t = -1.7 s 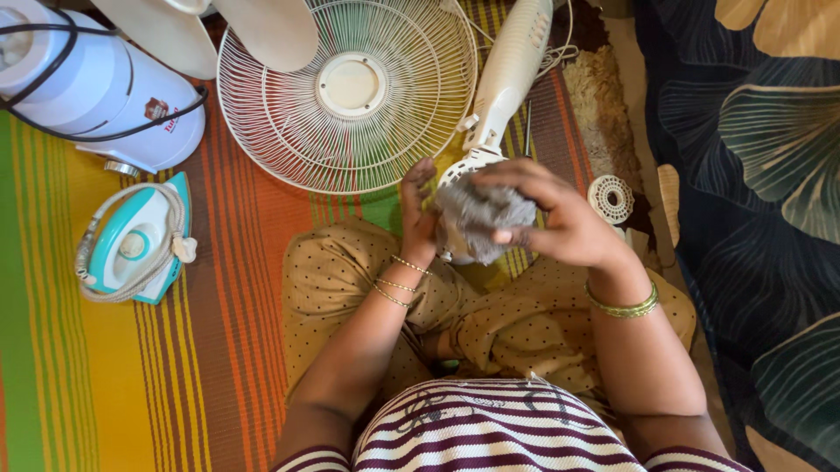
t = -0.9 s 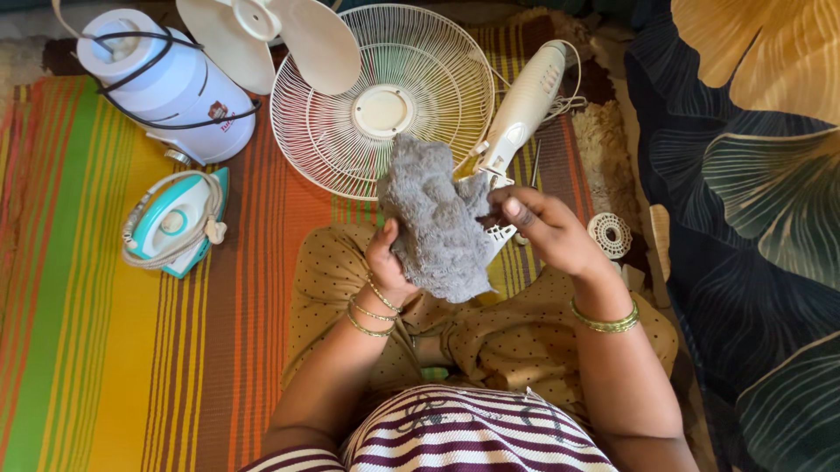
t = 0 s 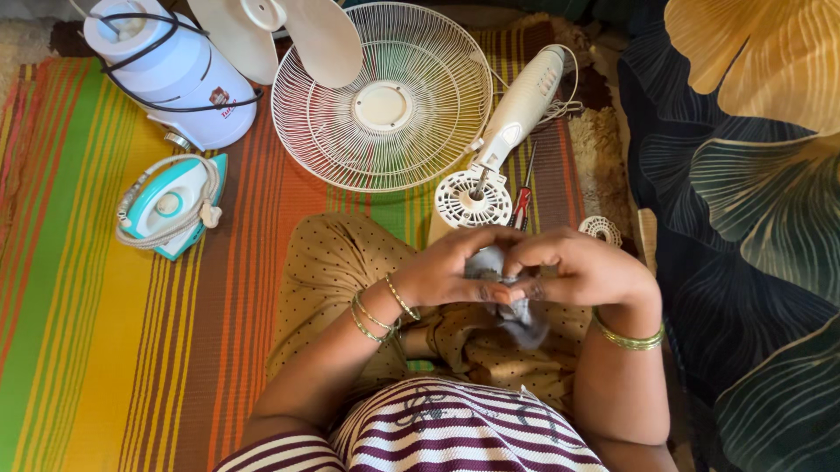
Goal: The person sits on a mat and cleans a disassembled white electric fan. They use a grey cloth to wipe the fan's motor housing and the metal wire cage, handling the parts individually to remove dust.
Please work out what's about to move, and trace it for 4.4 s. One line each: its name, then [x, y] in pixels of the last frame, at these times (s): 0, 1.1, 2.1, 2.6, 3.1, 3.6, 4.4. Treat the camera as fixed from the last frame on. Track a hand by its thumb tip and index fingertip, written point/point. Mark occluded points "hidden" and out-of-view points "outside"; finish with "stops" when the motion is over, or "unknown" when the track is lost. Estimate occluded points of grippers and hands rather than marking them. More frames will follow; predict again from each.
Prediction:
grey cloth: [507, 291] [420, 174] [451, 191] [444, 207] [431, 225] [438, 220] [450, 224]
white fan motor housing with stand: [472, 203] [472, 203] [475, 206] [478, 202] [478, 203] [481, 202] [513, 210]
left hand: [505, 295]/[521, 238] [408, 170]/[400, 136] [445, 221]/[447, 203] [439, 226]/[445, 209] [433, 236]/[434, 228] [438, 236]/[440, 230] [443, 241]/[447, 232]
right hand: [522, 292]/[515, 284] [508, 144]/[519, 126] [484, 180]/[480, 150] [495, 185]/[481, 135] [493, 184]/[480, 135] [495, 182]/[485, 132] [568, 182]/[566, 160]

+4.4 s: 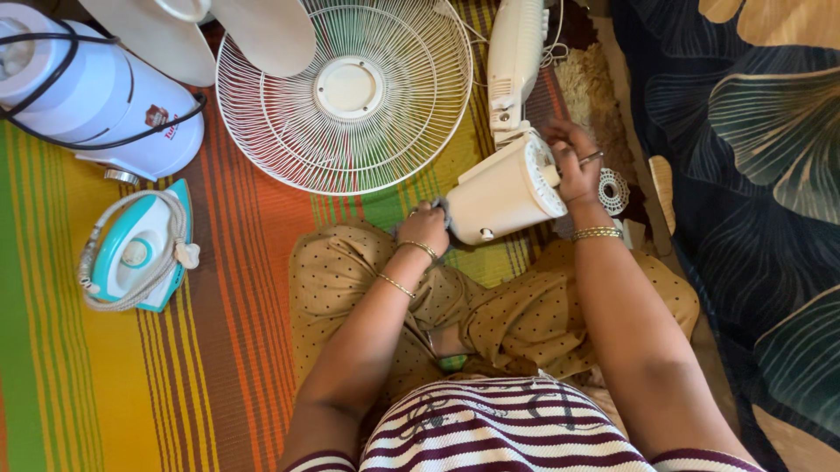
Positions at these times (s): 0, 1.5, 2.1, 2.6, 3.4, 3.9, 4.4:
grey cloth: [440, 211] [450, 192] [457, 201] [435, 183] stops
white fan motor housing with stand: [505, 187] [499, 164] [498, 165] [496, 165] [499, 164] [496, 165] [491, 160]
left hand: [436, 231]/[437, 220] [482, 212]/[486, 202] [481, 222]/[491, 208] [448, 203]/[441, 191] [463, 218]/[462, 198] [455, 207]/[447, 182] [460, 209]/[457, 181]
right hand: [559, 146]/[553, 122] [551, 140]/[537, 148] [548, 139]/[534, 148] [551, 140]/[537, 147] [550, 138]/[535, 146] [547, 137]/[532, 145] [537, 135]/[534, 137]

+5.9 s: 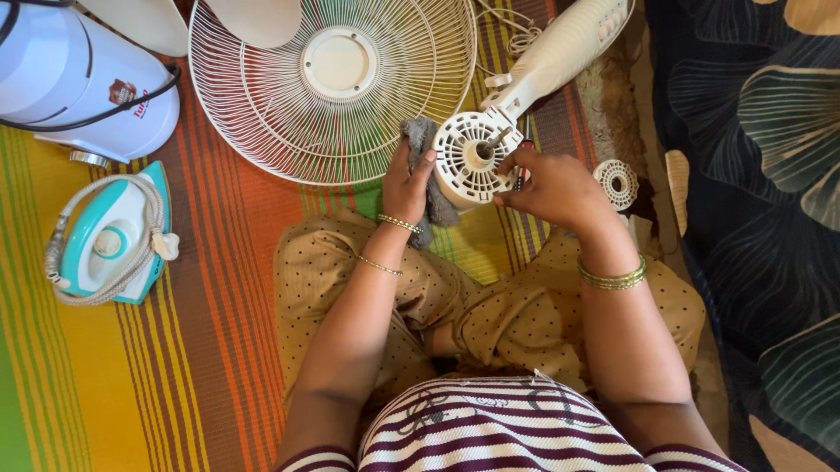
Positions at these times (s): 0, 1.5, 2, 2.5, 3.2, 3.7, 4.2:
grey cloth: [425, 164] [432, 166] [440, 179] [443, 160] [482, 256] [484, 221] [481, 213]
left hand: [431, 152]/[415, 130] [442, 173]/[434, 156] [487, 213]/[470, 205] [455, 170]/[437, 160] [507, 259]/[503, 247] [489, 219]/[481, 217] [486, 216]/[478, 201]
right hand: [499, 201]/[506, 173] [498, 175]/[515, 165] [502, 170]/[511, 160] [497, 172]/[508, 160] [495, 174]/[509, 163] [499, 171]/[508, 159] [495, 206]/[505, 138]

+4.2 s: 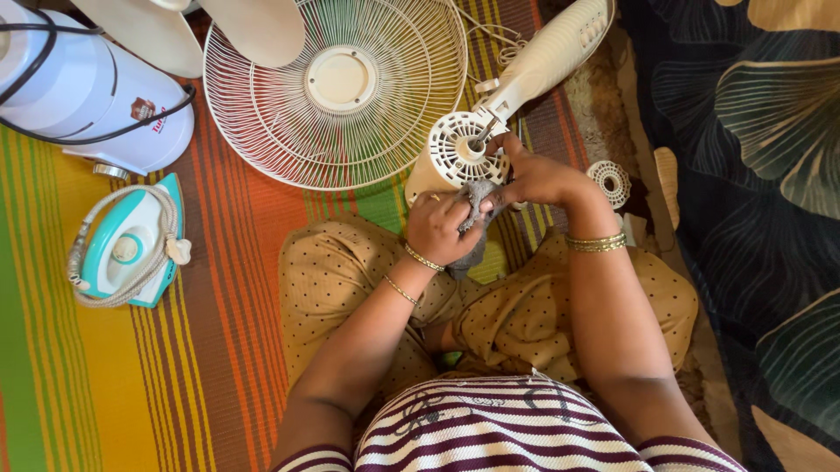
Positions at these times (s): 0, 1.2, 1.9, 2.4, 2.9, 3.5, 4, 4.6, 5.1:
grey cloth: [474, 216] [466, 195] [454, 207] [459, 220] [456, 219] [480, 206] [465, 205] [485, 201] [482, 195]
white fan motor housing with stand: [462, 157] [465, 148] [462, 151] [462, 162] [450, 162] [447, 163] [442, 170] [440, 166] [440, 175]
left hand: [478, 219]/[470, 205] [467, 191]/[453, 141] [444, 166]/[445, 125] [455, 163]/[456, 126] [413, 155]/[435, 149] [402, 152]/[420, 147] [401, 157]/[426, 152] [399, 165]/[429, 160] [398, 163]/[420, 154]
right hand: [487, 210]/[494, 144] [467, 184]/[492, 150] [480, 180]/[486, 160] [481, 187]/[498, 179] [452, 198]/[464, 155] [497, 160]/[499, 136] [460, 157]/[479, 127] [422, 199]/[463, 158] [453, 149]/[470, 111]

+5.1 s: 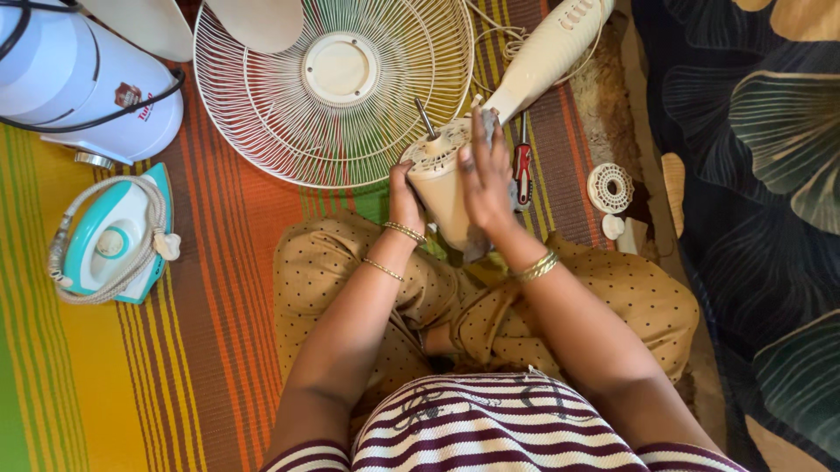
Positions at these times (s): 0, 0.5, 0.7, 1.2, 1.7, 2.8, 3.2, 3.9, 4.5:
right hand: [463, 149]/[481, 110] [465, 161]/[478, 160] [456, 163]/[470, 163] [475, 147]/[486, 144] [486, 133]/[489, 127] [483, 139]/[484, 134] [476, 143]/[480, 139] [475, 151]/[478, 150] [482, 147]/[483, 146]

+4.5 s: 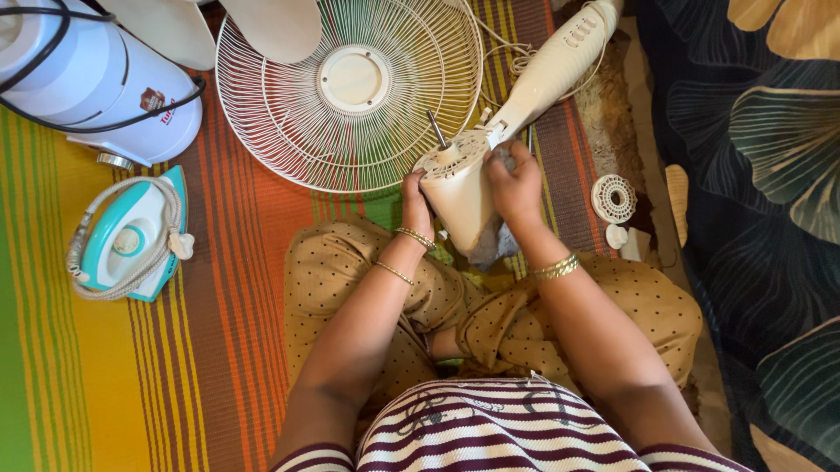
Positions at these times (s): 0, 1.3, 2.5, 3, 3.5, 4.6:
grey cloth: [497, 220] [492, 206] [505, 187] [506, 197] [488, 190] [480, 163]
right hand: [488, 157]/[489, 157] [485, 165]/[498, 160] [511, 144]/[519, 144] [454, 191]/[479, 153] [501, 142]/[517, 127] [424, 201]/[410, 172]

